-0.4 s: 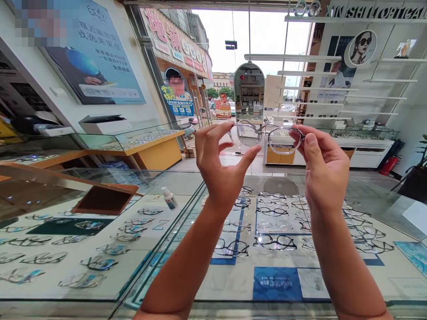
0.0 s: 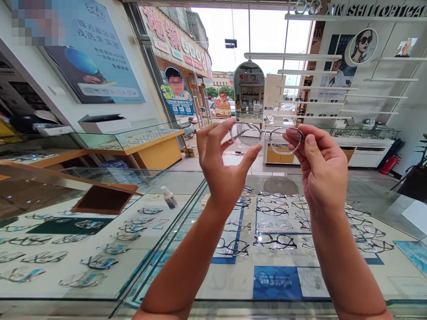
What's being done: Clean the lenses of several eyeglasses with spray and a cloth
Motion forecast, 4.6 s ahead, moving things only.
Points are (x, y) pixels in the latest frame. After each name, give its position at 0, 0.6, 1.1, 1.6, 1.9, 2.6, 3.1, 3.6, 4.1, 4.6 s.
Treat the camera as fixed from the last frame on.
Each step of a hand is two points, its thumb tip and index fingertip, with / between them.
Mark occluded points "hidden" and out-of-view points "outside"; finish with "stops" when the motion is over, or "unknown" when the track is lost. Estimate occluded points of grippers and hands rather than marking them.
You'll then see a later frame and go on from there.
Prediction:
clear-framed eyeglasses: (266, 138) (265, 137) (260, 137) (267, 148) (275, 139) (239, 187) (236, 193) (241, 196) (240, 197) hidden
left hand: (260, 146)/(234, 118) (262, 145)/(234, 114) (251, 140)/(232, 119) (255, 155)/(271, 161) (260, 149)/(274, 168) (219, 180)/(216, 183) (225, 181)/(223, 184) (236, 193)/(235, 196) (236, 200)/(238, 199) (239, 194)/(239, 193)
right hand: (306, 134)/(294, 126) (305, 135)/(293, 127) (305, 137)/(290, 122) (267, 163)/(259, 147) (269, 159)/(267, 154) (247, 191)/(250, 193) (242, 206)/(241, 209) (243, 208)/(241, 214) (240, 206)/(240, 208) (256, 190)/(259, 195)

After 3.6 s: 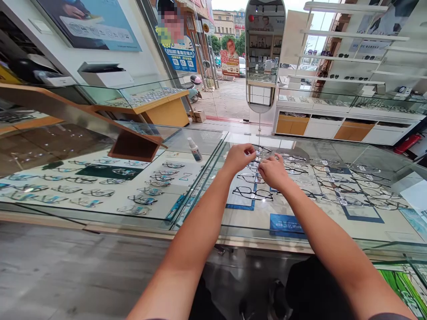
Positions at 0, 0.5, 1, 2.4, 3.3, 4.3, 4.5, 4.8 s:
black round-framed eyeglasses: hidden (260, 150) (263, 153) (276, 160) (277, 161) stops
left hand: (254, 154)/(254, 156) (252, 161)/(254, 161) (258, 155)/(257, 154) (280, 162)/(272, 162) (282, 164)/(274, 164) (282, 163)/(275, 162) (285, 165)/(278, 164) (285, 166)/(280, 165)
right hand: (260, 168)/(258, 174) (258, 166)/(258, 167) (276, 151)/(280, 156) (282, 164)/(283, 166) (281, 166)/(284, 169) (279, 167)/(281, 166) stops

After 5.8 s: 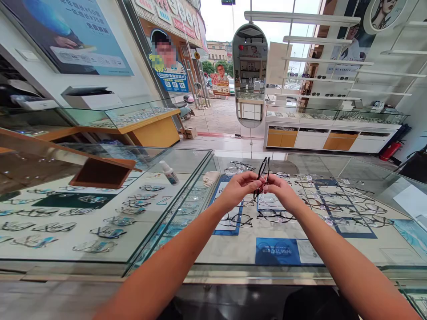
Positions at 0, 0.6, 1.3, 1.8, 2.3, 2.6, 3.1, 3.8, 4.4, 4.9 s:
black round-framed eyeglasses: (262, 177) (253, 168) (253, 169) (258, 172) (256, 171) (253, 167) (263, 173) (272, 170) (271, 170) (272, 166)
small spray bottle: (169, 173) (169, 173) (169, 173) (169, 173) (169, 173) (169, 173) (169, 173) (169, 169) (169, 167) (194, 156)
left hand: (262, 182)/(260, 182) (258, 173)/(252, 174) (256, 173)/(251, 173) (259, 178)/(256, 178) (260, 176)/(255, 175) (255, 172)/(252, 171) (262, 180)/(262, 179) (176, 149)/(183, 154) (182, 167)/(162, 161) (202, 149)/(201, 157)
right hand: (262, 188)/(262, 184) (272, 179)/(277, 167) (263, 186)/(259, 169) (279, 173)/(285, 150) (274, 173)/(276, 169) (268, 177)/(269, 172) (254, 188)/(254, 183) (263, 179)/(261, 171) (263, 179)/(261, 172) (265, 176)/(260, 169)

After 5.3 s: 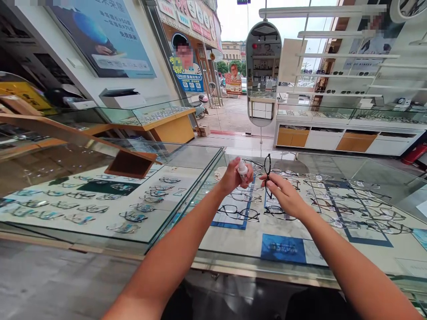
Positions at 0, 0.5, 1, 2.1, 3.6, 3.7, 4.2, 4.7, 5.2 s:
black round-framed eyeglasses: (268, 175) (262, 180) (273, 171) (275, 171) (277, 167) (278, 166) (280, 166) (279, 167) (276, 170)
small spray bottle: (243, 172) (250, 177) (256, 176) (189, 161) stops
beige cleaning cloth: (220, 174) (220, 174) (220, 174) (220, 174) (228, 162) (238, 163) (258, 182) (260, 188) (263, 184)
left hand: (243, 155)/(245, 177) (257, 167)/(251, 180) (260, 173)/(251, 182) (196, 161)/(183, 157) (224, 156)/(231, 158) (236, 158)/(243, 160) (262, 170)/(271, 174) (263, 174)/(269, 185) (266, 173)/(269, 181)
right hand: (266, 180)/(258, 181) (262, 185)/(252, 187) (270, 175)/(260, 171) (273, 173)/(263, 170) (275, 170)/(266, 167) (276, 169)/(267, 166) (278, 168)/(267, 165) (277, 169)/(266, 167) (271, 172)/(262, 179)

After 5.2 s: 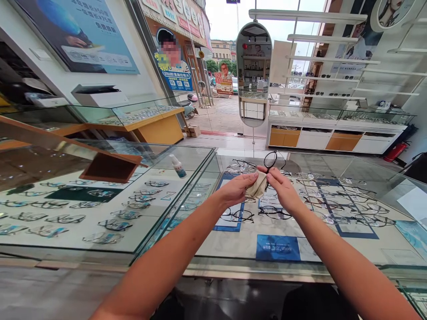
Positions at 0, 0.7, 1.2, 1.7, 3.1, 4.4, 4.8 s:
beige cleaning cloth: (257, 185) (258, 187) (262, 191) (262, 187) (263, 190) (263, 192) (264, 188)
left hand: (259, 173)/(263, 181) (262, 177)/(264, 186) (268, 185)/(270, 190) (266, 181)/(270, 180) (273, 182)/(271, 177) (273, 186)/(272, 178) (268, 178)/(273, 180)
right hand: (265, 172)/(256, 180) (263, 175)/(253, 169) (267, 172)/(255, 173) (270, 170)/(262, 174) (268, 171)/(257, 173) (269, 172)/(260, 176) (271, 170)/(261, 177)

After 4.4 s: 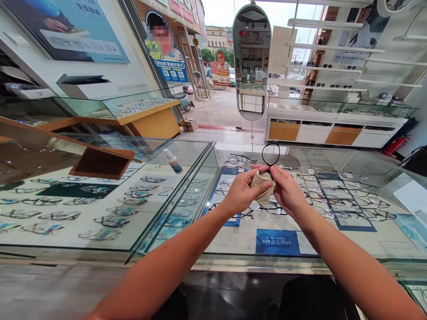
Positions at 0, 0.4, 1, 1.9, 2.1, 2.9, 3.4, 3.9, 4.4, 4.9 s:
black round-framed eyeglasses: (270, 164) (271, 164) (266, 176) (259, 177) (258, 179) (256, 181) (273, 166) (273, 165) (266, 172) (265, 172)
beige cleaning cloth: (263, 188) (264, 183) (251, 171) (251, 175) (250, 175) (247, 175) (206, 149) (204, 158) (201, 171) (201, 171)
left hand: (274, 182)/(271, 173) (268, 173)/(273, 175) (251, 156)/(262, 163) (264, 170)/(260, 172) (258, 162)/(256, 173) (257, 162)/(255, 176) (206, 140)/(207, 147) (220, 150)/(218, 151) (241, 162)/(238, 165) (248, 163)/(245, 170)
right hand: (269, 166)/(260, 171) (271, 165)/(261, 172) (263, 172)/(262, 186) (258, 178)/(257, 192) (254, 180)/(254, 193) (255, 180)/(252, 196) (273, 162)/(266, 174) (274, 160)/(266, 173) (264, 167)/(261, 182) (264, 169)/(262, 183)

